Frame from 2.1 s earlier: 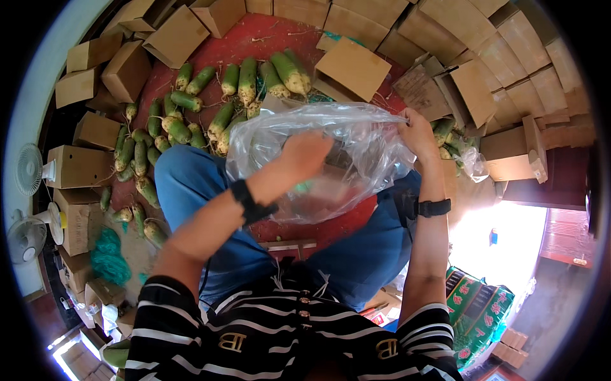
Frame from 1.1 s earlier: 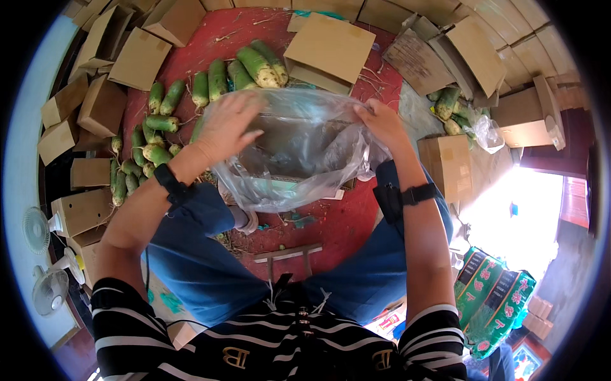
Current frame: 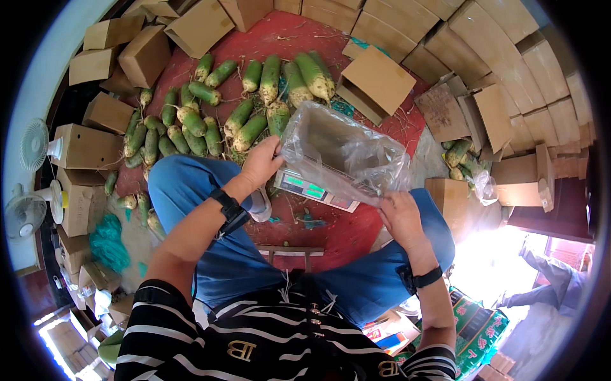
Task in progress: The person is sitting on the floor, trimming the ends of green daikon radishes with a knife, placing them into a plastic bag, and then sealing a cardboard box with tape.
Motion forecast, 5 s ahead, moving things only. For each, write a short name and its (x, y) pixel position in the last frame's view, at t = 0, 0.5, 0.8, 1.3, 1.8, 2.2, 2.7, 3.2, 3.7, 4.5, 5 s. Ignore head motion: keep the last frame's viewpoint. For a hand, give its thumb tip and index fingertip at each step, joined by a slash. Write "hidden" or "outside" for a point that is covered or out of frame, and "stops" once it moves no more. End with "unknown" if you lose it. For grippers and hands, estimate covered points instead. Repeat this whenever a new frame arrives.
clear plastic bag: (344, 154) (340, 156) (348, 161) (324, 157) (329, 158) (340, 154) (340, 146) (337, 138) stops
open cardboard box: (341, 157) (340, 157) (346, 163) (333, 157) (333, 158) (343, 156) (342, 149) (339, 145) stops
left hand: (285, 158)/(276, 149) (270, 168)/(268, 159) (334, 147)/(339, 144) (345, 188)/(347, 168) (338, 176)/(326, 167) (326, 181)/(324, 161) (316, 173)/(332, 156) (304, 155)/(312, 132) (228, 109)/(226, 88) (178, 173)/(173, 158) (195, 211)/(189, 197)
right hand: (384, 210)/(385, 203) (384, 207)/(381, 203) (413, 153)/(409, 160) (389, 157)/(395, 149) (389, 153)/(395, 153) (396, 149)/(407, 147) (454, 302)/(456, 298) (376, 331)/(368, 336) (359, 319)/(359, 326) (447, 257)/(445, 261) unknown

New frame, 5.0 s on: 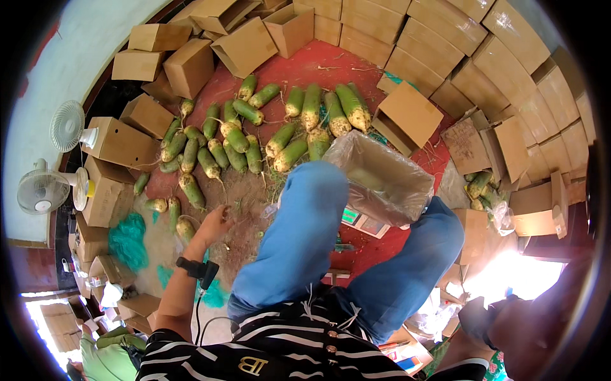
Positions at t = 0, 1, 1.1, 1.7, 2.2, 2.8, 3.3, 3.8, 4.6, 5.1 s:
green daikon radish: (186, 230) (186, 230) (186, 230) (186, 230) (186, 230) (192, 229) (199, 226) (257, 185) (260, 194) (260, 194)
green daikon radish: (192, 190) (192, 190) (192, 190) (192, 190) (192, 190) (192, 190) (192, 190) (192, 190) (195, 189) (234, 204)
left hand: (234, 221)/(228, 207) (250, 230)/(244, 219) (252, 229)/(246, 220) (248, 249)/(245, 239) (206, 255)/(199, 255) (198, 243)/(193, 251) (207, 227)/(212, 235) (267, 202)/(256, 198) (210, 196)/(204, 206) (244, 212)/(224, 210)

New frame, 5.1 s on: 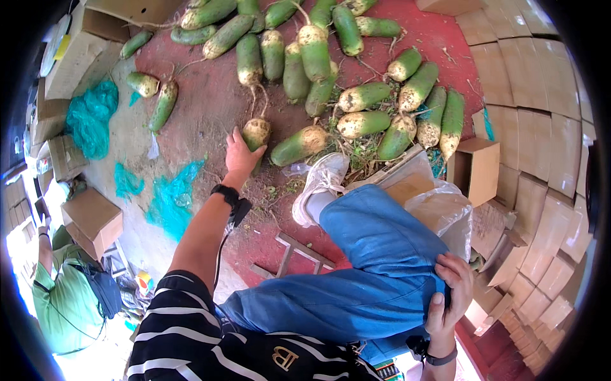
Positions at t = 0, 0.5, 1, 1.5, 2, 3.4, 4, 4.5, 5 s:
red-handled knife: hidden hidden hidden hidden hidden (464, 254) (437, 267) (442, 204) (494, 262)
green daikon radish: (255, 136) (231, 168) (244, 162) (256, 137) (334, 173) (284, 195) (313, 268) (289, 350) (389, 217)
left hand: (262, 148)/(236, 132) (234, 155)/(233, 151) (251, 146)/(251, 149) (259, 125)/(257, 111) (324, 125)/(338, 117) (270, 162)/(286, 129) (327, 270)/(294, 165) (271, 355)/(301, 242) outside/(395, 102)
right hand: (436, 292)/(441, 270) (429, 288)/(444, 279) (434, 338)/(446, 332) (320, 330)/(314, 330) (392, 360)/(394, 364) (462, 274)/(469, 236) (428, 291)/(456, 252) (440, 215)/(448, 201) (489, 259)/(491, 262)

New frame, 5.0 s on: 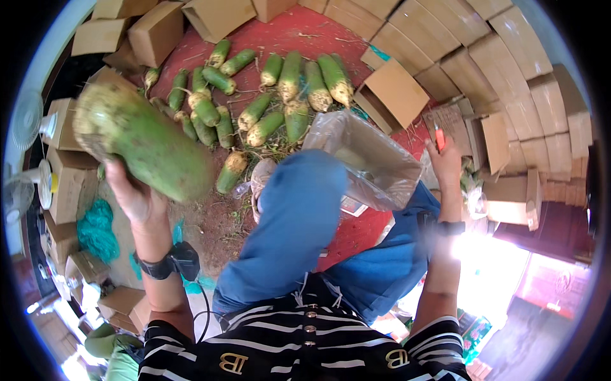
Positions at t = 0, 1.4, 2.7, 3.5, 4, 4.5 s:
clear plastic bag: (368, 160) (369, 164) (322, 134) stops
open cardboard box: (368, 162) (366, 166) (313, 139) stops
red-handled knife: (439, 138) (417, 163) (333, 161) (343, 148) (349, 124) (348, 157)
green daikon radish: (143, 141) (365, 165) hidden hidden hidden hidden
green daikon radish: (255, 110) (255, 110) (255, 110) (255, 110) (257, 108) (213, 141)
left hand: (109, 162)/(131, 122) (365, 131)/(363, 122) (230, 159)/(227, 156) (256, 124)/(245, 111) (263, 125)/(248, 110) (210, 142)/(227, 141)
right hand: (427, 139)/(439, 141) (411, 168)/(420, 167) (356, 125)/(331, 159) (359, 120)/(336, 151) (358, 114)/(347, 137) (369, 126)/(346, 156)

